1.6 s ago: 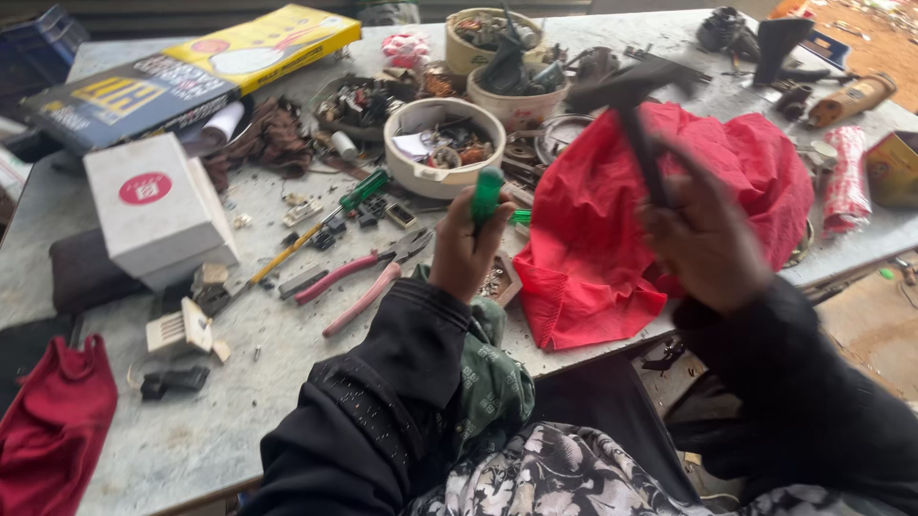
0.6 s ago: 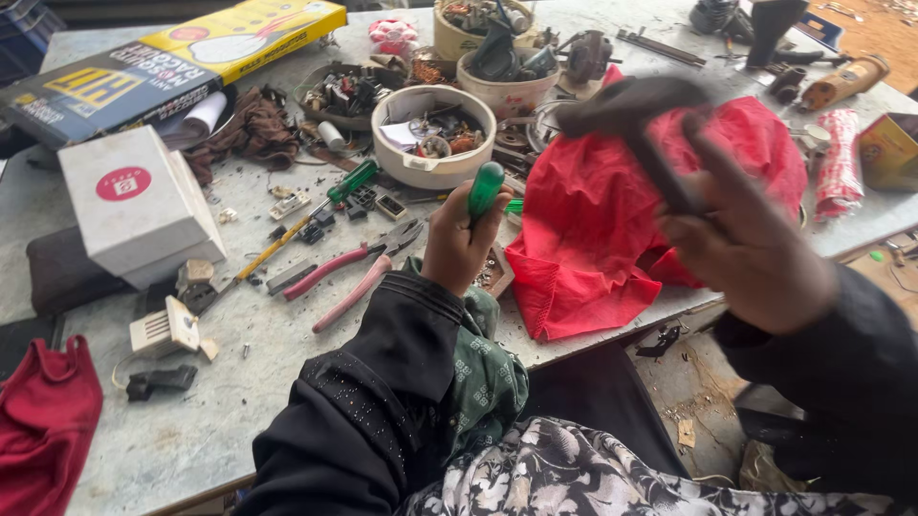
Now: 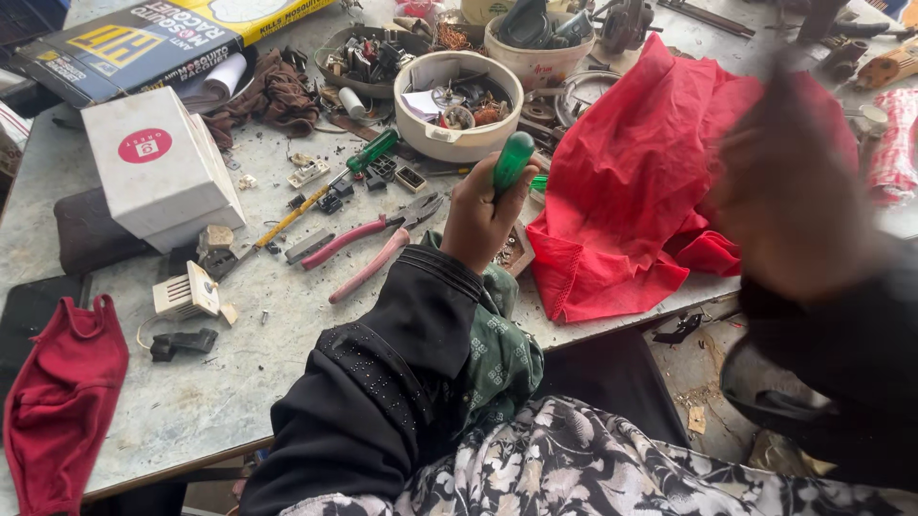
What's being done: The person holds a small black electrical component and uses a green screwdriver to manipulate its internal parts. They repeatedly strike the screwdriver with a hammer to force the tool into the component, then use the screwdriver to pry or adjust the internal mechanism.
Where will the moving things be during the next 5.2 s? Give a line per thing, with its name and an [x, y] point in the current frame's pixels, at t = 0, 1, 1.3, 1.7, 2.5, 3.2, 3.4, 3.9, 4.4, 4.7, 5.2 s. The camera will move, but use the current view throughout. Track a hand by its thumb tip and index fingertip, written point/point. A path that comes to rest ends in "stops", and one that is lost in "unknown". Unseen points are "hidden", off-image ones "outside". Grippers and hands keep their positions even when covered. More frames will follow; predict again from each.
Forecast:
large green-handled screwdriver: [511, 165] [493, 163] [498, 166] [481, 159] [460, 157] [460, 147] [463, 144] [468, 149] [465, 149] [466, 148] [476, 149]
claw hammer: [786, 107] [710, 113] [735, 100] [768, 83] [681, 147] [608, 214] [613, 216] [609, 235] stops
left hand: [531, 179]/[526, 165] [518, 173]/[519, 168] [523, 177]/[525, 170] [509, 169]/[513, 162] [493, 161]/[495, 153] [493, 149]/[497, 140] [495, 149]/[499, 138] [500, 151]/[504, 141] stops
right hand: [661, 203]/[645, 136] [704, 185]/[720, 87] [668, 198]/[653, 98] [741, 139]/[752, 42] [691, 205]/[693, 120] [622, 255]/[612, 194] [627, 255]/[621, 198] [618, 266]/[610, 215] [616, 270]/[610, 221] stops

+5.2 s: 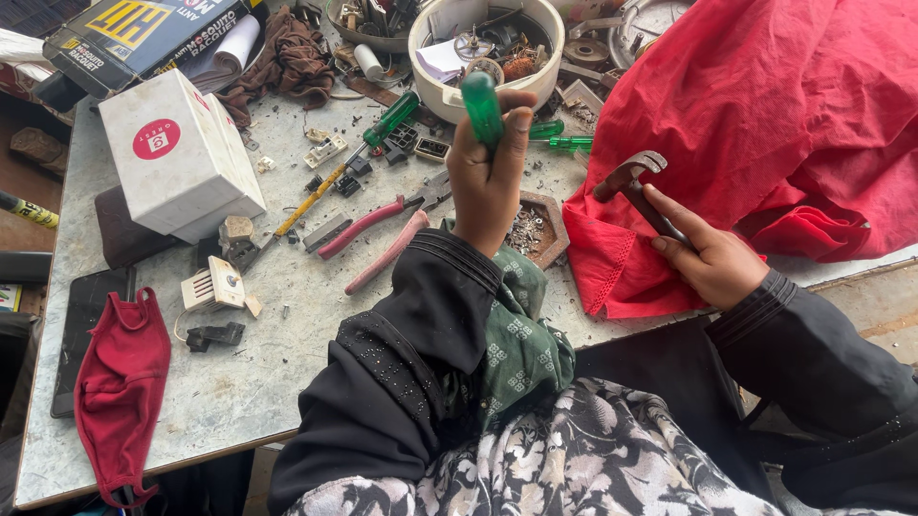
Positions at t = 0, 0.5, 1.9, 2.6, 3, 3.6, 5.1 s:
large green-handled screwdriver: [485, 116] [522, 122] [476, 120] [468, 117] [468, 117] [467, 118] [447, 124]
claw hammer: [648, 209] [719, 146] [647, 214] stops
left hand: [521, 116]/[526, 104] [551, 132]/[553, 121] [511, 120]/[510, 108] [507, 121]/[510, 109] [507, 119]/[511, 108] [508, 120]/[512, 110] [486, 116]/[493, 105]
right hand: [659, 246]/[653, 188] [722, 209]/[731, 123] [498, 242]/[505, 194] stops

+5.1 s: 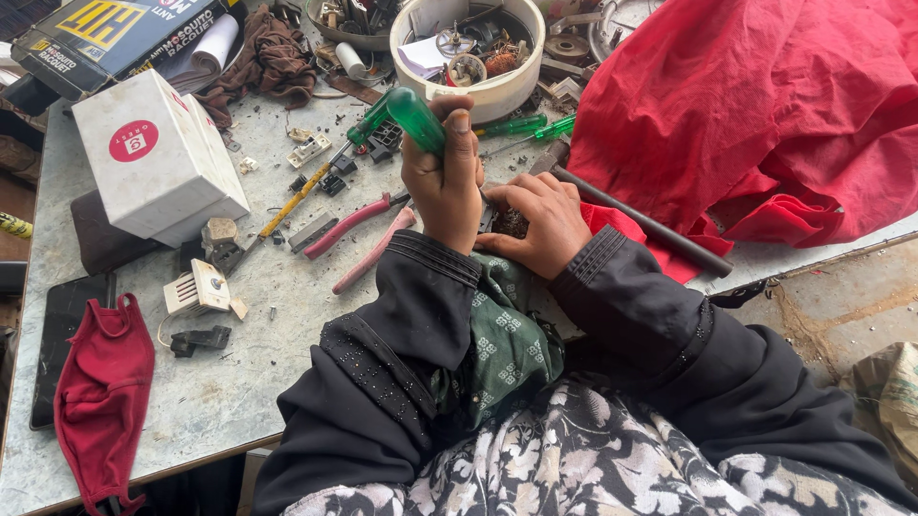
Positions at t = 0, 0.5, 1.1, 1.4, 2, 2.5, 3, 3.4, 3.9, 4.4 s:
large green-handled screwdriver: [422, 128] [418, 124] [425, 124] [435, 114] [441, 116] [466, 124] [455, 120] [447, 121] [409, 122] [404, 129]
claw hammer: [628, 215] [628, 215] [628, 215] [628, 215] [628, 215] [628, 215] [587, 195] [582, 199] stops
left hand: [460, 119]/[468, 108] [458, 118]/[467, 106] [464, 118]/[474, 107] [474, 113]/[481, 100] [477, 112]/[483, 102] [495, 124]/[498, 113] [487, 119]/[493, 109] [481, 120]/[487, 110] [443, 113]/[454, 102] [440, 117]/[447, 105]
right hand: [478, 245]/[485, 196] [477, 246]/[486, 196] [478, 246]/[486, 197] [478, 245]/[485, 199] [478, 244]/[484, 194] [578, 211]/[592, 160] [588, 210]/[596, 176] [605, 225]/[607, 198] [597, 204]/[591, 177] [596, 208]/[593, 182]

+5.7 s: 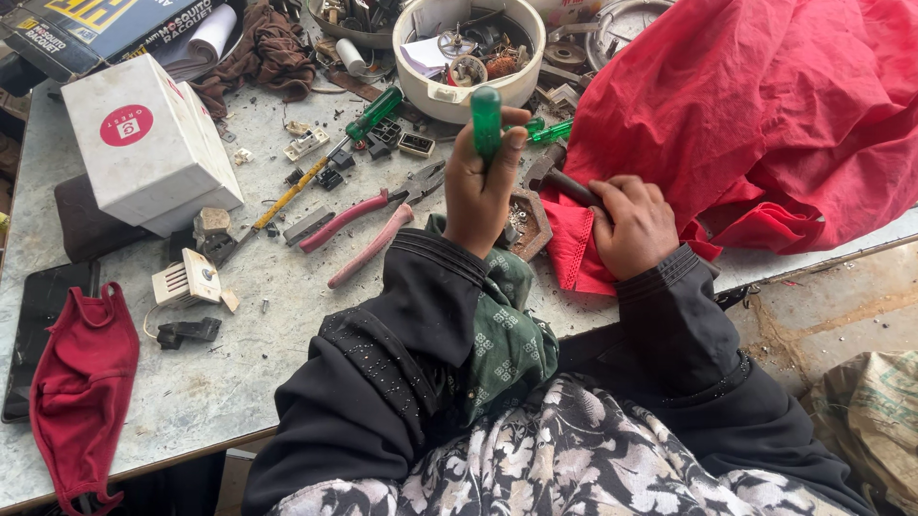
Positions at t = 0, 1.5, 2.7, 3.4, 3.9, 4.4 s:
large green-handled screwdriver: [486, 128] [468, 122] [473, 124] [452, 128] [482, 141] [468, 129]
small black electrical component: hidden [526, 130] [508, 143] [492, 134] [512, 136] [505, 129]
left hand: [518, 137]/[522, 125] [509, 136]/[501, 113] [511, 134]/[500, 122] [496, 142]/[485, 131] [521, 153]/[507, 144] [496, 137]/[495, 131]
right hand: [595, 207]/[595, 180] [545, 120]/[520, 110] [530, 149]/[521, 137] [521, 151]/[520, 142] [538, 124]/[522, 121] [531, 147]/[524, 139]

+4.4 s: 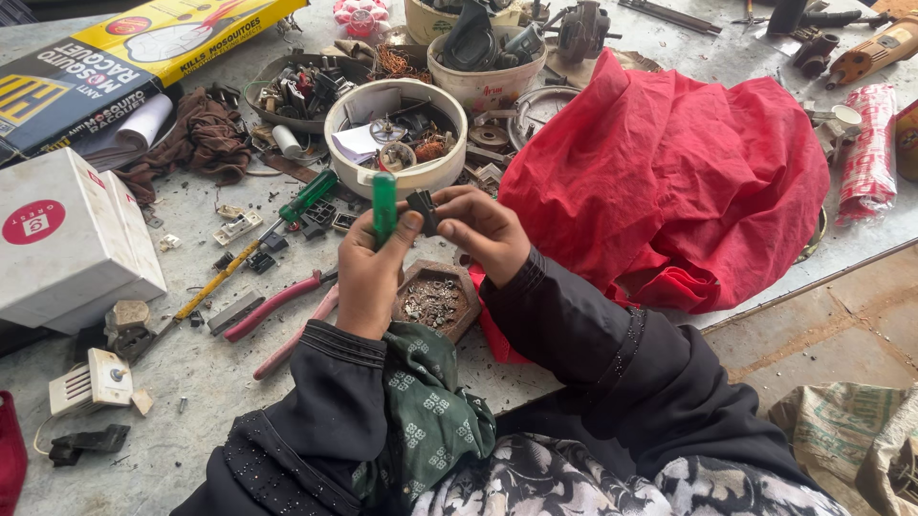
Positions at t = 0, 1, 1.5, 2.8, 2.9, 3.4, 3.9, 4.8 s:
large green-handled screwdriver: [384, 214] [383, 210] [247, 199] [326, 230] [328, 230] [277, 224] [304, 225] [356, 204]
small black electrical component: [422, 212] [430, 230] [408, 300] [416, 303] stops
left hand: [412, 221]/[413, 213] [407, 217]/[412, 217] [253, 197]/[277, 169] [342, 238]/[368, 227] [341, 237]/[368, 226] [275, 221]/[319, 221] [316, 224]/[345, 221] [383, 211]/[389, 210]
right hand: [447, 229]/[441, 221] [448, 237]/[430, 202] [425, 304]/[402, 275] [429, 330]/[430, 291] [429, 330]/[430, 291] [428, 329]/[419, 280] [429, 329]/[427, 287] [429, 330]/[425, 289]

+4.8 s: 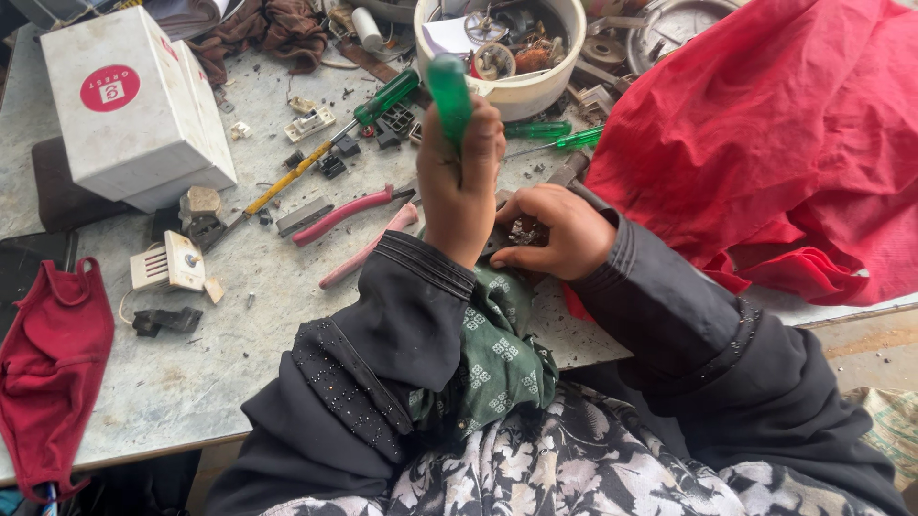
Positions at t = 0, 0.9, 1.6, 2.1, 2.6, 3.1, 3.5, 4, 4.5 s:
large green-handled screwdriver: [453, 107] [446, 116] [478, 111] [486, 109] [486, 108] [490, 114] [477, 107] [427, 111] [393, 113]
claw hammer: [591, 198] [591, 198] [644, 164] [906, 9] [894, 67] [628, 118] [584, 100] [612, 158] hidden
left hand: [486, 121]/[488, 121] [483, 121]/[481, 133] [511, 118]/[504, 123] [513, 117]/[501, 97] [512, 118]/[505, 112] [520, 121]/[513, 108] [519, 119]/[515, 116] [461, 107]/[465, 113] [431, 100]/[440, 126]
right hand: [501, 268]/[503, 222] [547, 235]/[550, 190] [657, 202]/[658, 179] [797, 222]/[875, 13] [856, 162]/outside [658, 202]/[648, 72] [684, 189]/[614, 81] [641, 207]/[617, 142] [548, 218]/[500, 192]

